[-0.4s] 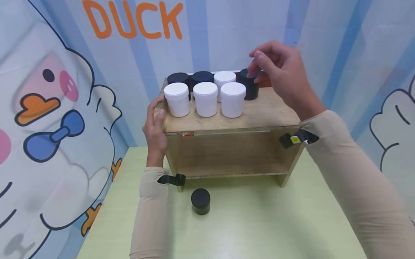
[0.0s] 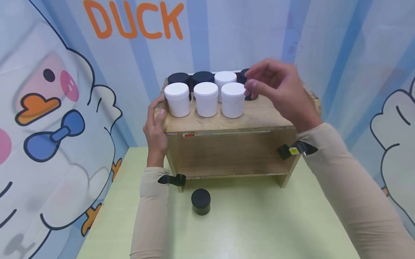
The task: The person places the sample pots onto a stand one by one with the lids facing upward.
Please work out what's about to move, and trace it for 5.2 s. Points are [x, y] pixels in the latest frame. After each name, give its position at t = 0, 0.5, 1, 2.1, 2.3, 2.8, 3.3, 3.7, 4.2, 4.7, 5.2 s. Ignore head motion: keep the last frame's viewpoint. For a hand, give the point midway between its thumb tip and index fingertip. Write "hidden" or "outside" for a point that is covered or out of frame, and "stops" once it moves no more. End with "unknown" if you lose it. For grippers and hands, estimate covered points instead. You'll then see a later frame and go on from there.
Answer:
right hand: [243, 86] [229, 118] [217, 143] [215, 168] [213, 173] [210, 182] [207, 187] [206, 189] [202, 192] stops

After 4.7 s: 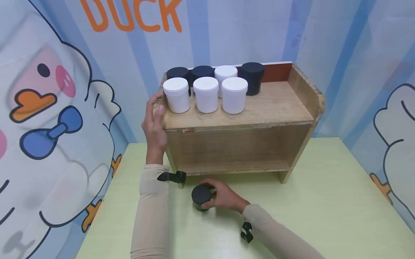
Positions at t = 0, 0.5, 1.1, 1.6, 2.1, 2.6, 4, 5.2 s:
black sample pot with lid: [201, 198] [201, 198] [203, 200] [203, 199] [204, 197] [206, 193] [213, 179] [214, 168]
right hand: [200, 190] [200, 191] [201, 192] [201, 192] [202, 189] [204, 184] [211, 168] [213, 157]

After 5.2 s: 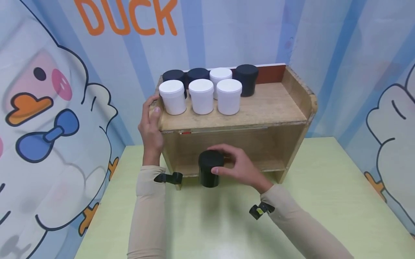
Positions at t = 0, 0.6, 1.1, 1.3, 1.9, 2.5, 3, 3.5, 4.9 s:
black sample pot with lid: [210, 168] [210, 164] [209, 161] [209, 160] [210, 156] [212, 152] [214, 150] [216, 148] [230, 141]
right hand: [209, 158] [208, 153] [208, 150] [208, 149] [210, 146] [211, 142] [213, 140] [214, 139] [227, 132]

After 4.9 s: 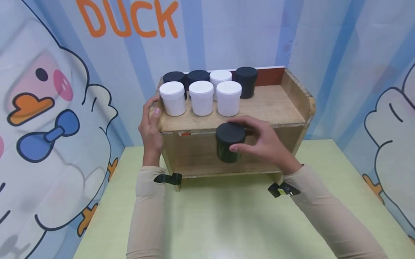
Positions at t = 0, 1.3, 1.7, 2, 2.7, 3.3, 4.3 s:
black sample pot with lid: [230, 142] [250, 131] [253, 126] [252, 123] [257, 106] [258, 100] [253, 96]
right hand: [227, 134] [246, 123] [248, 119] [248, 114] [252, 99] [254, 92] [250, 88]

